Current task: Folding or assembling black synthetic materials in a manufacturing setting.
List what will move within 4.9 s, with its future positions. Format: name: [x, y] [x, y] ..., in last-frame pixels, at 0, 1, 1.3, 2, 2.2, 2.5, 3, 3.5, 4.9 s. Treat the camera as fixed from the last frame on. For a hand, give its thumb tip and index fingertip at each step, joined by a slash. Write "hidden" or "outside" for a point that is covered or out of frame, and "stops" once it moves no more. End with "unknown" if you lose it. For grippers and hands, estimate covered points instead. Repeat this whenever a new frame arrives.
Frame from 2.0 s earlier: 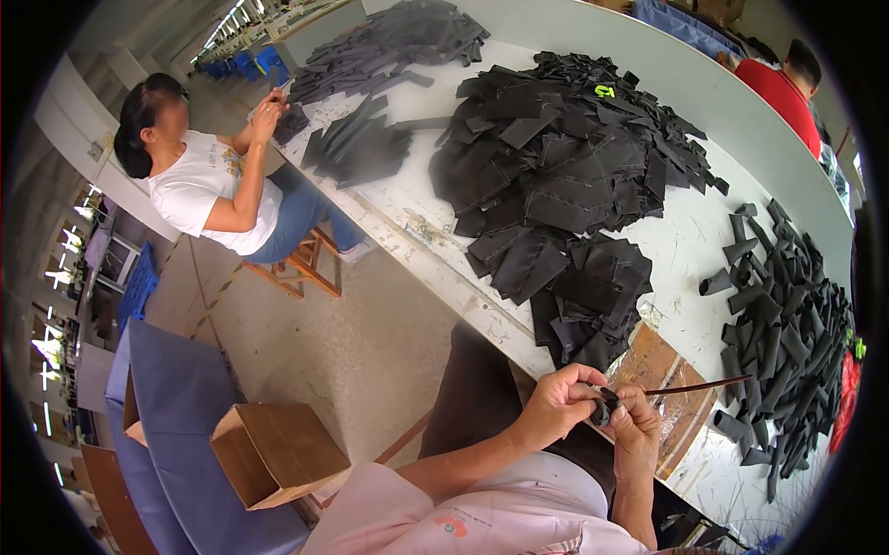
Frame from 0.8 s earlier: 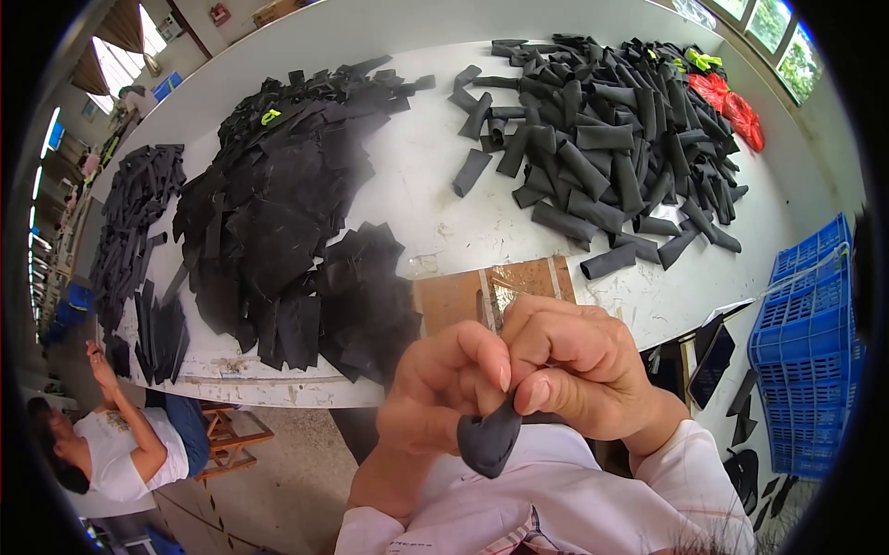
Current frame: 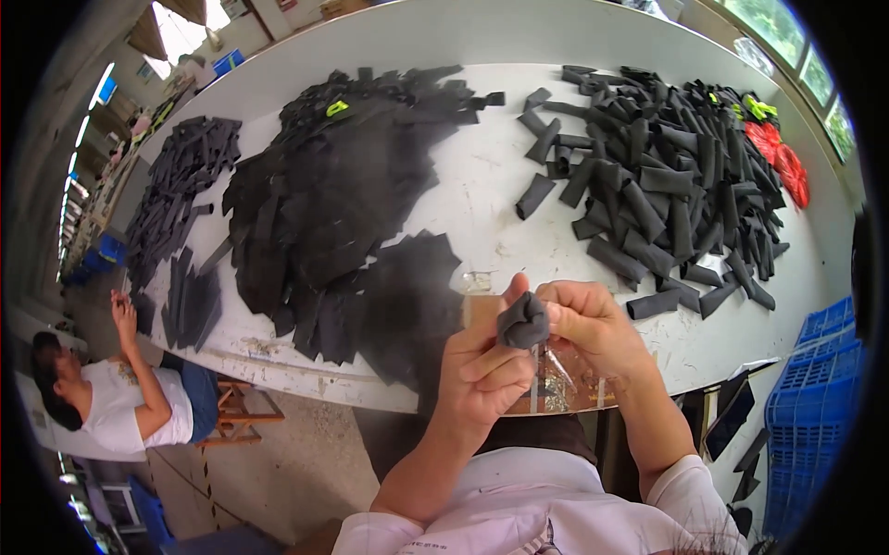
black fabric sleeve: [524, 322] [572, 311] [582, 317] [570, 330] [555, 321] [544, 328] [562, 309] hidden hidden
left hand: [497, 309]/[516, 285] [535, 322]/[528, 294] [563, 327]/[563, 307] [570, 331]/[571, 321] [566, 335]/[566, 320] [523, 324]/[535, 306] [496, 337]/[506, 325] [356, 362]/[341, 341] [335, 333]/[327, 334]
right hand: [541, 308]/[546, 332] [559, 319]/[558, 305] [587, 303]/[584, 303] [541, 349]/[545, 339] [530, 350]/[535, 337] [534, 347]/[544, 330] [556, 337]/[563, 333] [597, 337]/[586, 356] [584, 343]/[584, 355]

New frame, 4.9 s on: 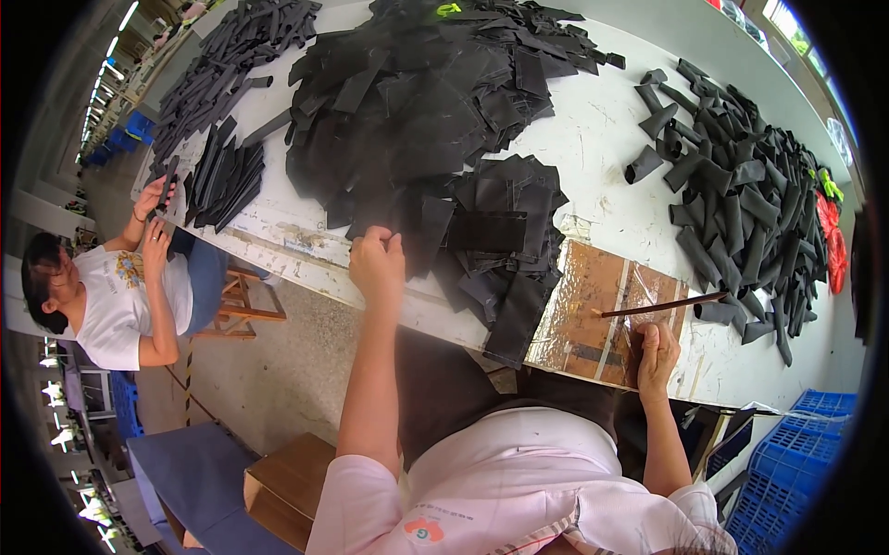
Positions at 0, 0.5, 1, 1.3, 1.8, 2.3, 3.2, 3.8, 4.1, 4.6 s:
black fabric sleeve: [407, 239] [432, 284] [541, 338] [540, 352] [541, 334] [549, 362] [536, 349] [547, 394] [562, 357] [561, 387]
left hand: [396, 238]/[386, 237] [411, 277]/[408, 274] [510, 348]/[509, 342] [505, 354]/[508, 347] [505, 346]/[513, 343] [543, 367]/[539, 359] [533, 342]/[532, 326] [536, 405]/[562, 359] [554, 363]/[556, 345] [554, 378]/[555, 361]
right hand: [654, 325]/[644, 337] [644, 343]/[640, 348] [530, 367]/[540, 351] [552, 359]/[555, 345] [557, 349]/[557, 337] [550, 377]/[557, 356] [559, 351]/[555, 355] [565, 374]/[562, 373] [563, 359]/[574, 362] [575, 367]/[576, 374]

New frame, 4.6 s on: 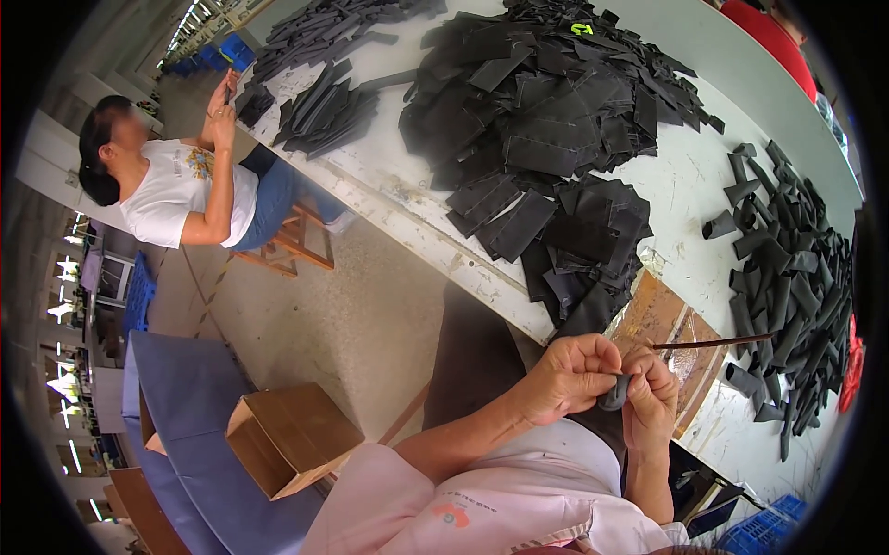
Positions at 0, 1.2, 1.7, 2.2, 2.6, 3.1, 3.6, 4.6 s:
black fabric sleeve: [614, 393] [701, 335] [691, 341] [715, 330] [709, 334] [718, 348] [727, 354] hidden
left hand: [611, 382]/[616, 367] [689, 307]/[704, 295] [687, 319]/[698, 316] [728, 341]/[729, 329] [735, 353]/[736, 344] [743, 353]/[734, 341] [744, 343]/[749, 332] [501, 241]/[499, 237]
right hand: [633, 376]/[628, 386] [721, 333]/[703, 347] [709, 326]/[694, 344] [709, 355]/[726, 337] [689, 359]/[702, 350] [685, 354]/[692, 347] [689, 359]/[693, 355] [639, 377]/[616, 393]

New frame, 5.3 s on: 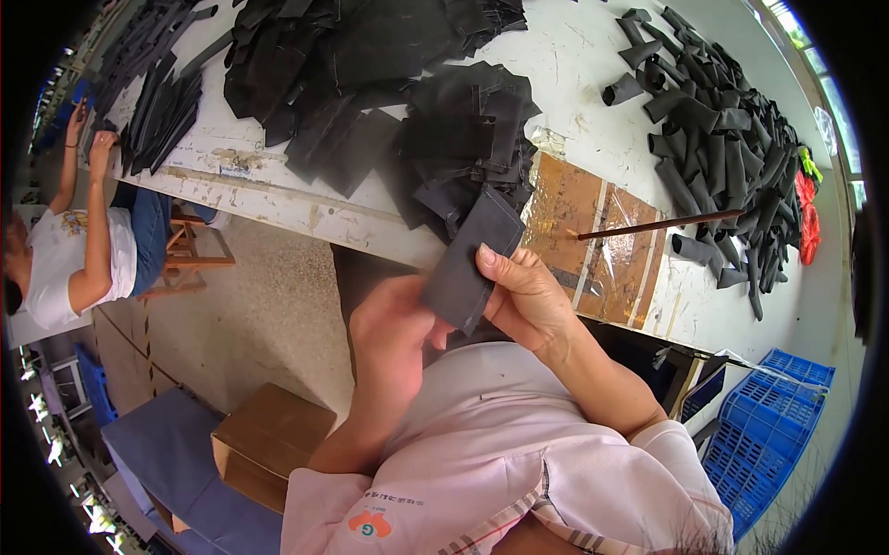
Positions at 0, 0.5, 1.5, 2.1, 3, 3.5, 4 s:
black fabric sleeve: [472, 261] [418, 278] [448, 271] [480, 356] [518, 315] [567, 348] [741, 219]
left hand: [423, 313]/[435, 283] [418, 310]/[408, 306] [417, 284]/[414, 266] [477, 360]/[499, 288] [511, 295]/[509, 269] [555, 334]/[582, 303] [692, 186]/[706, 170]
right hand: [486, 247]/[469, 250] [477, 287]/[503, 280] [458, 291]/[458, 303] [499, 311]/[500, 316] [547, 279]/[541, 290] [570, 307]/[559, 313] [726, 210]/[710, 240]

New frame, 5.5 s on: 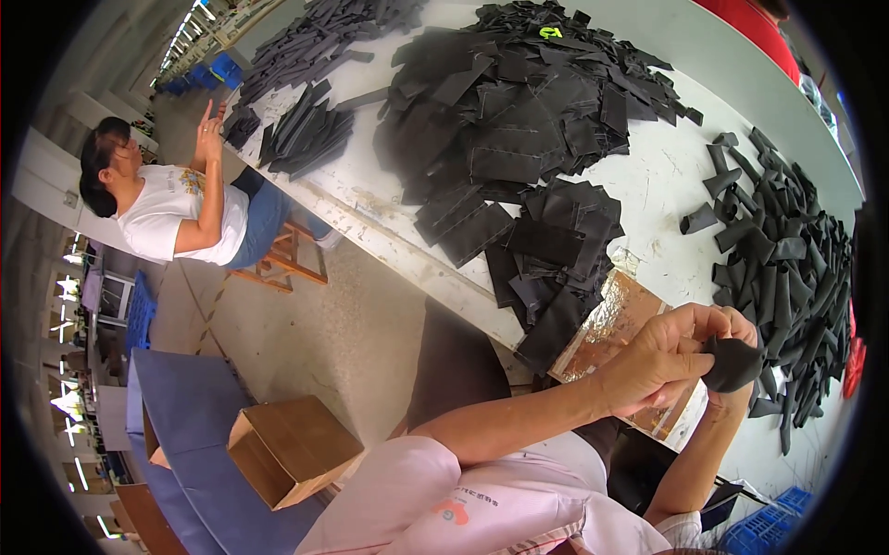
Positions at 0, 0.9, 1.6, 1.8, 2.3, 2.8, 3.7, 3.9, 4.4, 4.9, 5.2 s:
black fabric sleeve: [731, 364] [710, 354] [723, 353] [727, 342] [714, 341] [686, 351] [675, 326] [673, 334] hidden hidden hidden
black fabric sleeve: [476, 233] [476, 233] [476, 233] [476, 233] [476, 233] [476, 233] [476, 233] [476, 233] [477, 228] [507, 292] [560, 340]
left hand: [709, 353]/[719, 331] [688, 340]/[692, 340] [715, 339]/[718, 330] [718, 327]/[714, 321] [701, 351]/[705, 329] [693, 350]/[693, 340] [680, 304]/[693, 300] [682, 311]/[691, 310] [471, 246]/[461, 222] [484, 296]/[490, 291] [515, 361]/[519, 348]
right hand: [708, 320]/[707, 338] [696, 354]/[697, 344] [732, 358]/[720, 340] [702, 346]/[715, 349] [694, 352]/[691, 361] [655, 354]/[662, 356] [656, 359]/[671, 359] [649, 358]/[664, 362] [762, 364]/[733, 352] [554, 356]/[535, 360] [556, 337]/[549, 332]

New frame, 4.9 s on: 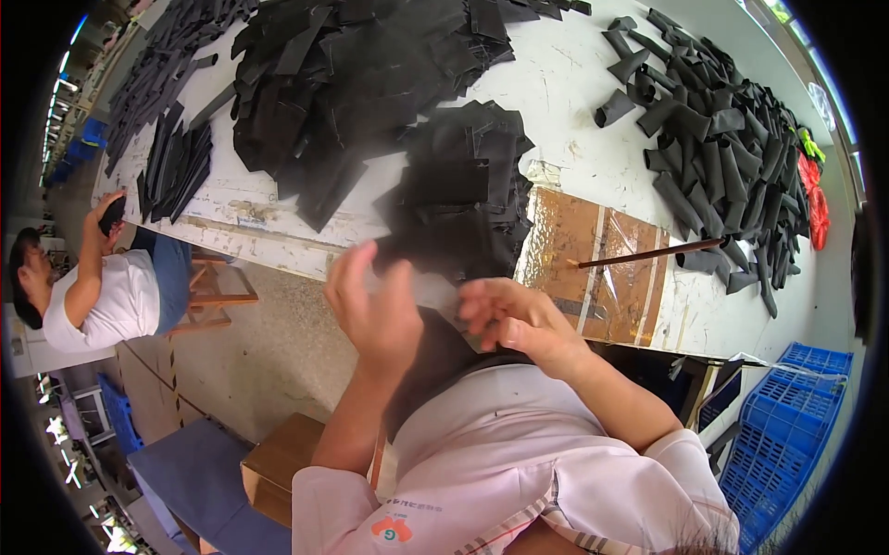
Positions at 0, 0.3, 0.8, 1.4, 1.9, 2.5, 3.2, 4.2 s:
black fabric sleeve: [417, 257] [498, 290] [520, 290] [521, 291] [525, 292] [486, 295] [498, 336] [601, 326]
left hand: [394, 271]/[397, 263] [455, 333]/[453, 318] [454, 336]/[461, 307] [465, 336]/[465, 314] [470, 332]/[464, 318] [461, 332]/[454, 332] [489, 347]/[484, 314] [584, 319]/[591, 305]
right hand: [496, 312]/[478, 319] [492, 288]/[482, 283] [512, 290]/[507, 275] [509, 292]/[504, 278] [508, 298]/[504, 286] [523, 307]/[544, 273] [509, 330]/[510, 315] [607, 324]/[626, 320]

